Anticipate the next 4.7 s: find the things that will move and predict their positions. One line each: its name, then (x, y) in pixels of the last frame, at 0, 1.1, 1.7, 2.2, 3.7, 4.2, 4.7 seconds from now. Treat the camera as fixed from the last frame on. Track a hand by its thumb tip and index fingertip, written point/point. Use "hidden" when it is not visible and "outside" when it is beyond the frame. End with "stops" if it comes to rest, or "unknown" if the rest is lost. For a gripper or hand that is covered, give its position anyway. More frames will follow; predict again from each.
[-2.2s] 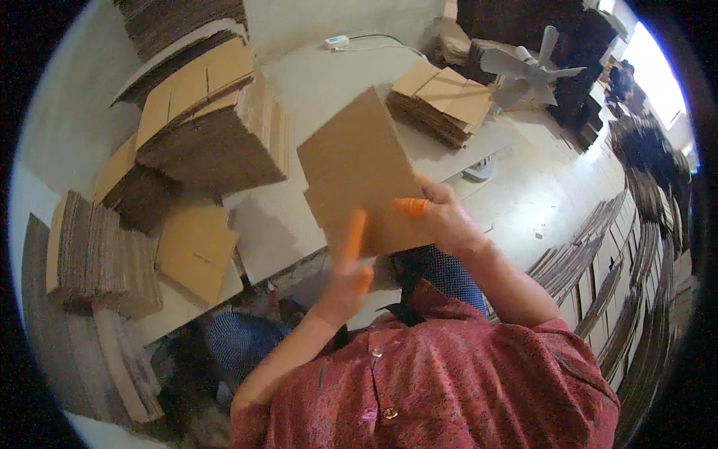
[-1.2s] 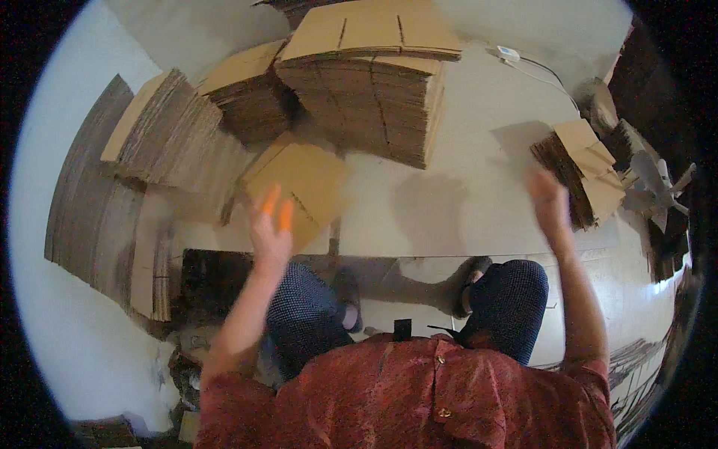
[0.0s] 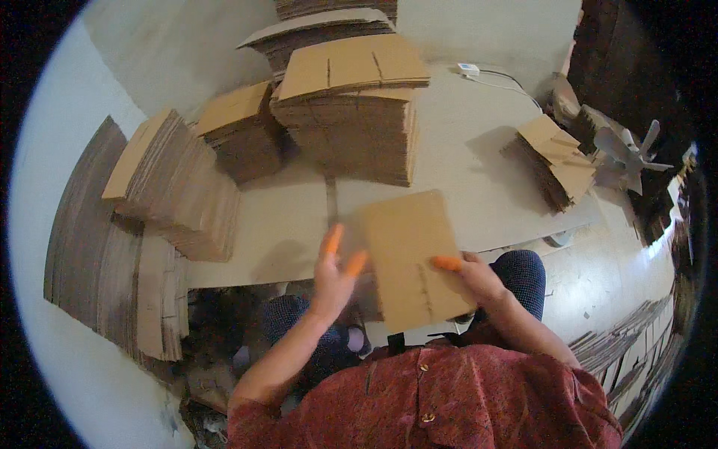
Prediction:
short stack of single-slot cardboard sheets: (413, 258) (488, 205) stops
single-slot cardboard sheet: hidden (487, 205) (504, 173) (541, 137) (479, 112) (459, 150) (409, 185)
two-slot cardboard sheet: (350, 65) (360, 61) (369, 271) (364, 218) (350, 235) (352, 263) (366, 260)
single-slot cardboard sheet: hidden hidden hidden hidden (440, 132) (452, 142) (467, 156)
left hand: (358, 249)/(340, 223) (341, 77)/(335, 68) (363, 250)/(353, 254) (354, 233)/(337, 237) (350, 222)/(332, 233) (366, 221)/(360, 229) (378, 217)/(377, 221)
right hand: (439, 256)/(436, 263) (513, 204)/(507, 205) (525, 243)/(528, 222) (555, 185)/(553, 175) (498, 133)/(499, 127) (487, 201)/(490, 175) (432, 215)/(430, 205)

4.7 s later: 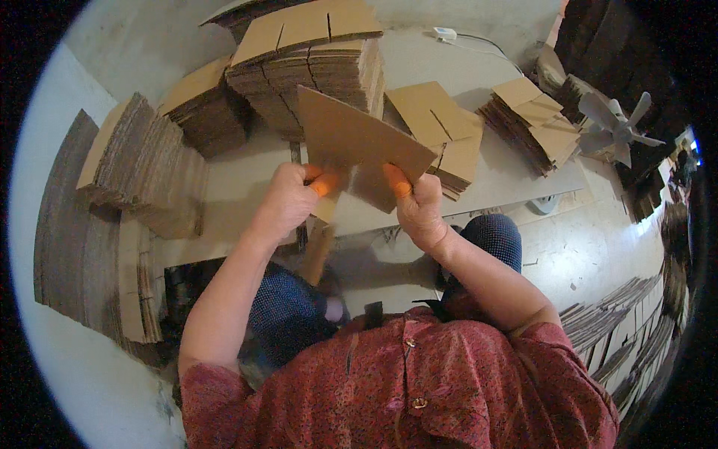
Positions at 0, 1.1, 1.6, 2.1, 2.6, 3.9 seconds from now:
single-slot cardboard sheet: (361, 144) (342, 145) (358, 174) (377, 163) hidden (380, 156)
two-slot cardboard sheet: (323, 224) (324, 223) (339, 196) (351, 185) (359, 219) (360, 186)
single-slot cardboard sheet: (429, 112) (429, 112) (429, 112) (438, 114) (434, 103) (360, 205)
left hand: (332, 180)/(332, 184) (323, 177)/(322, 180) (327, 172)/(321, 186) (346, 157)/(338, 166) (336, 145)/(352, 154) (372, 245)/(321, 190)
right hand: (388, 174)/(385, 163) (373, 177)/(373, 169) (434, 123)/(458, 99) (455, 107)/(465, 100) (465, 173)/(478, 152) (436, 198)/(451, 162)

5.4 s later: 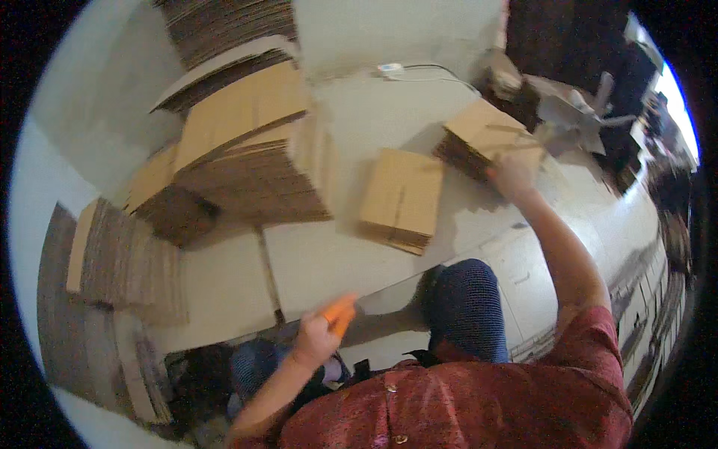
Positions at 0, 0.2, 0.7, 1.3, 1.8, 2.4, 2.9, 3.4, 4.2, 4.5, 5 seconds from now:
short stack of single-slot cardboard sheets: (402, 200) (402, 200) (402, 200) (402, 200) (402, 200) (402, 200) (402, 200) (352, 174) (329, 183) stops
tall stack of two-slot cardboard sheets: (252, 152) (252, 152) (252, 152) (252, 152) (255, 172) (212, 173) stops
single-slot cardboard sheet: hidden hidden hidden hidden hidden hidden hidden hidden (339, 168) (351, 190) (364, 219)
left hand: (347, 310)/(349, 295) (265, 210)/(248, 181) (287, 119)/(272, 121) (190, 203)/(207, 205) (216, 232)/(232, 227) (196, 239)/(198, 236) (389, 236)/(373, 203) (352, 215)/(345, 187) (339, 195)/(343, 188) (351, 234)/(355, 209) (199, 174)/(187, 156)
right hand: (488, 171)/(499, 161) (480, 168)/(492, 146) (402, 248)/(404, 235) (358, 182)/(356, 170) (326, 176)/(320, 182) (284, 178)/(281, 174) (457, 194)/(454, 191) (376, 206)/(377, 183) (393, 175)/(382, 188) (387, 182)/(376, 190) (388, 212)/(386, 209)

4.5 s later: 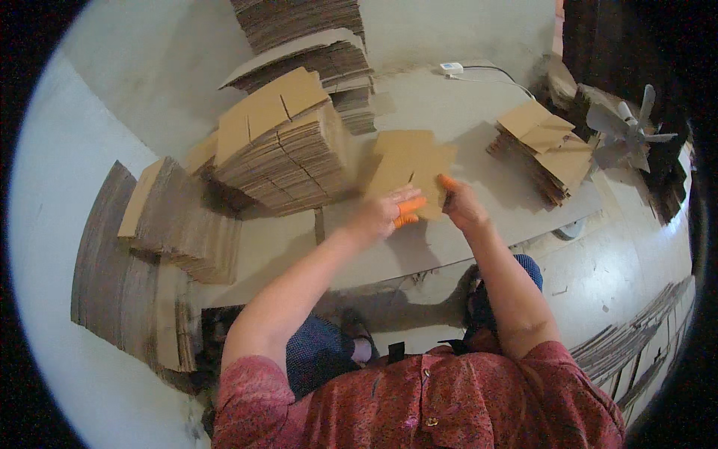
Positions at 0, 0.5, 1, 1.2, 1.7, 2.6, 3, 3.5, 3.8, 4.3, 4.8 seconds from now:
single-slot cardboard sheet: (413, 174) (421, 202) (451, 201) (457, 201) (416, 212) (393, 242) (379, 238) (379, 238) (387, 210) (411, 208) (436, 206)
two-slot cardboard sheet: (267, 110) (274, 108) (322, 302) (325, 300) (378, 293) (371, 264) (362, 259) (362, 259) (367, 229) (368, 259) (370, 261)
single-slot cardboard sheet: hidden hidden hidden hidden hidden (397, 166) (397, 166) (405, 156) (450, 148) (413, 162) (374, 200)
left hand: (408, 215)/(415, 192) (275, 143)/(263, 126) (320, 293)/(311, 289) (328, 270)/(315, 270) (370, 259)/(365, 251) (377, 254)/(373, 257) (319, 270)/(330, 244) (394, 308)/(377, 274) (352, 294)/(348, 294) (365, 285)/(360, 286) (368, 284)/(364, 288)
right hand: (446, 172)/(435, 179) (444, 199)/(442, 197) (476, 219)/(471, 214) (486, 232)/(481, 225) (452, 250)/(450, 244) (419, 256)/(429, 259) (437, 197)/(439, 180) (415, 181)/(429, 173) (471, 159)/(471, 161) (426, 238)/(424, 221) (419, 245)/(417, 234)

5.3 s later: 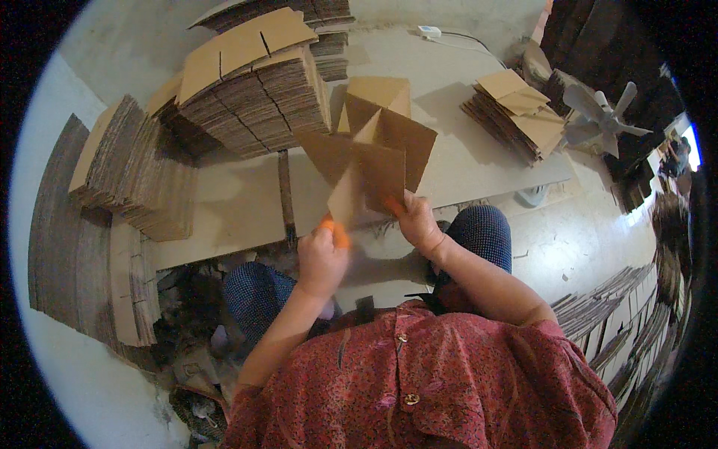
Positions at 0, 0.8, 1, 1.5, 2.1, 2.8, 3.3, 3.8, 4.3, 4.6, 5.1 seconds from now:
single-slot cardboard sheet: (393, 132) (407, 138) (434, 121) hidden hidden hidden hidden hidden hidden hidden hidden
two-slot cardboard sheet: (359, 168) (400, 153) (426, 152) (463, 160) (522, 105) stops
single-slot cardboard sheet: (357, 168) (377, 167) (399, 165) hidden hidden hidden hidden hidden hidden hidden hidden
two-slot cardboard sheet: hidden (242, 51) (242, 51) (242, 51) (242, 51) (243, 56) (249, 49) (249, 49) (237, 154) (289, 228) (308, 191)
single-slot cardboard sheet: hidden hidden hidden hidden (374, 101) (374, 101) (375, 103) (380, 101) (413, 116) (431, 97) (422, 112)
left hand: (340, 225)/(336, 228) (419, 235)/(401, 183) (435, 243)/(422, 189) (452, 262)/(454, 213) (358, 243)/(359, 229) (290, 74)/(268, 42) (225, 88)/(218, 74) (225, 65)/(220, 69) (232, 195)/(215, 211) (278, 229)/(265, 237) (286, 186)/(279, 194)
right hand: (387, 202)/(385, 193) (397, 171)/(419, 129) (418, 191)/(424, 144) (479, 179)/(471, 158) (512, 135)/(507, 120) (417, 154)/(428, 141) (394, 119)/(408, 121) (401, 119)/(409, 125) (428, 139)/(429, 145) (445, 137)/(443, 140) (449, 142)/(448, 144)

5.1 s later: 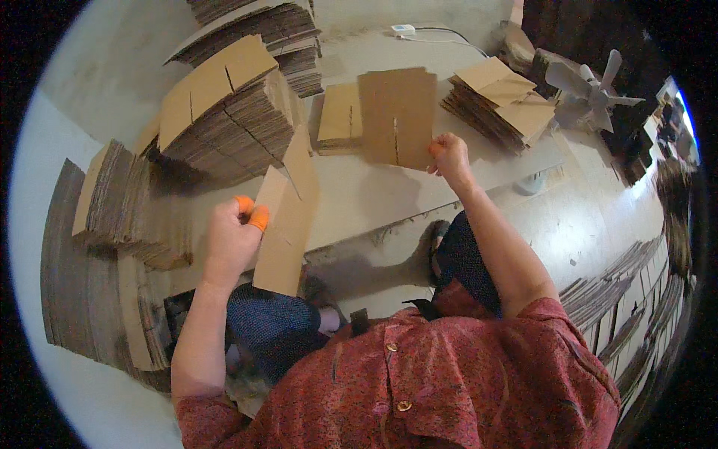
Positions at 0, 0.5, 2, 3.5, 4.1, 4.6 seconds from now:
two-slot cardboard sheet: (288, 213) (292, 207) (317, 210) (322, 183) (320, 189) (318, 190)
single-slot cardboard sheet: (397, 118) (426, 79) (363, 146) (340, 173) (347, 174) (342, 180)
single-slot cardboard sheet: (399, 114) (394, 150) (394, 150) (398, 133) (425, 151) (456, 172)
left hand: (264, 213)/(259, 221) (274, 200)/(268, 204) (311, 212)/(308, 214) (311, 237)/(306, 224) (311, 234)/(307, 223) (312, 231)/(307, 222)
right hand: (431, 143)/(430, 146) (446, 131)/(444, 132) (385, 208)/(383, 201) (394, 160)/(433, 120) (440, 172)/(468, 145) (463, 189)/(490, 174)

